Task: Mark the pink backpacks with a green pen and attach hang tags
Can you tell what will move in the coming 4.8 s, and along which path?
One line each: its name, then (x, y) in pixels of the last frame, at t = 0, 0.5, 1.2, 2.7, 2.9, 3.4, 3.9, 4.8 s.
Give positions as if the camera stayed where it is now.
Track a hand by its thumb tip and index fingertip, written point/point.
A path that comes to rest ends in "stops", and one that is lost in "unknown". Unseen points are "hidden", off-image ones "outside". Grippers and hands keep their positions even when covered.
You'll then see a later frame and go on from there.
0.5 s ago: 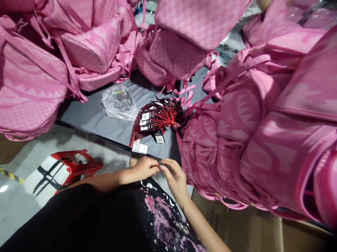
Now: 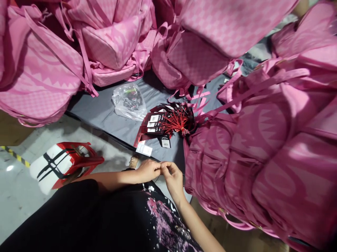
red tag string: (161, 169) (171, 173) (162, 165) (162, 172) (163, 174) (164, 172) (174, 187) (191, 202)
hang tag with white label: (144, 149) (149, 154) (158, 160) (155, 166) (156, 166) (158, 172) (161, 184) (172, 194)
right hand: (162, 164)/(163, 167) (177, 159)/(177, 163) (165, 163)/(163, 166) (163, 166)/(161, 167) (165, 167)/(161, 168) (163, 174)/(161, 177) (176, 191)/(171, 191) (195, 204)/(193, 205)

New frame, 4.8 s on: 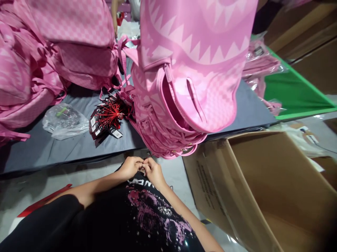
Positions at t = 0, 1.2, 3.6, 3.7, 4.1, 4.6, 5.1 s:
hang tag with white label: (142, 169) (147, 173) (161, 165) (161, 165) (164, 164) hidden hidden
dark red card tag: hidden (143, 174) hidden hidden (159, 166) hidden hidden
left hand: (141, 165)/(146, 167) (148, 166)/(148, 163) (169, 162)/(170, 161) (170, 162)/(171, 161) (168, 157)/(170, 157) (167, 159)/(169, 160) (168, 161)/(167, 161)

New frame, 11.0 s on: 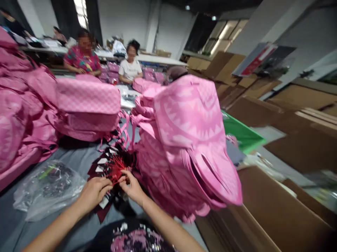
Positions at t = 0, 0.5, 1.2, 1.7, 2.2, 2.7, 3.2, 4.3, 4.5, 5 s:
black barcode hang tag set with red string: (107, 198) (158, 217) (150, 220) outside hidden hidden hidden hidden hidden hidden
left hand: (109, 182)/(109, 188) (152, 205)/(151, 209) (148, 209)/(147, 210) outside outside outside outside outside outside (151, 219)/(152, 218)
right hand: (121, 179)/(118, 171) (177, 212)/(172, 212) (203, 216)/(199, 212) (193, 233)/(189, 222) (171, 217)/(174, 213) (175, 212)/(178, 209) (170, 244)/(168, 237) (169, 227)/(164, 215) (168, 224)/(165, 212) (182, 226)/(184, 215)

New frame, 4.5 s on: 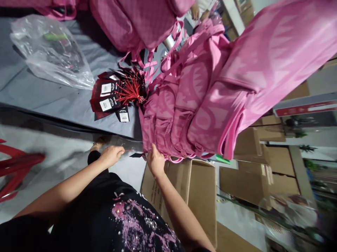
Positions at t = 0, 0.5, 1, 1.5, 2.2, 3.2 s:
left hand: (123, 152)/(124, 155) (146, 139)/(146, 140) (151, 139)/(151, 142) (166, 143)/(168, 144) (182, 150)/(179, 150) (169, 149)/(176, 151)
right hand: (152, 151)/(152, 146) (160, 158)/(164, 155) (170, 155)/(170, 158) (182, 151)/(180, 151) (189, 152)/(182, 151) (189, 155)/(186, 157)

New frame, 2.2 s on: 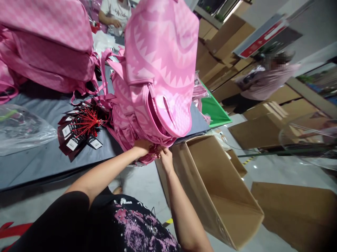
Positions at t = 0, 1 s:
black barcode hang tag set with red string: (145, 159) (136, 160)
left hand: (153, 148)/(152, 149) (140, 153)/(147, 152)

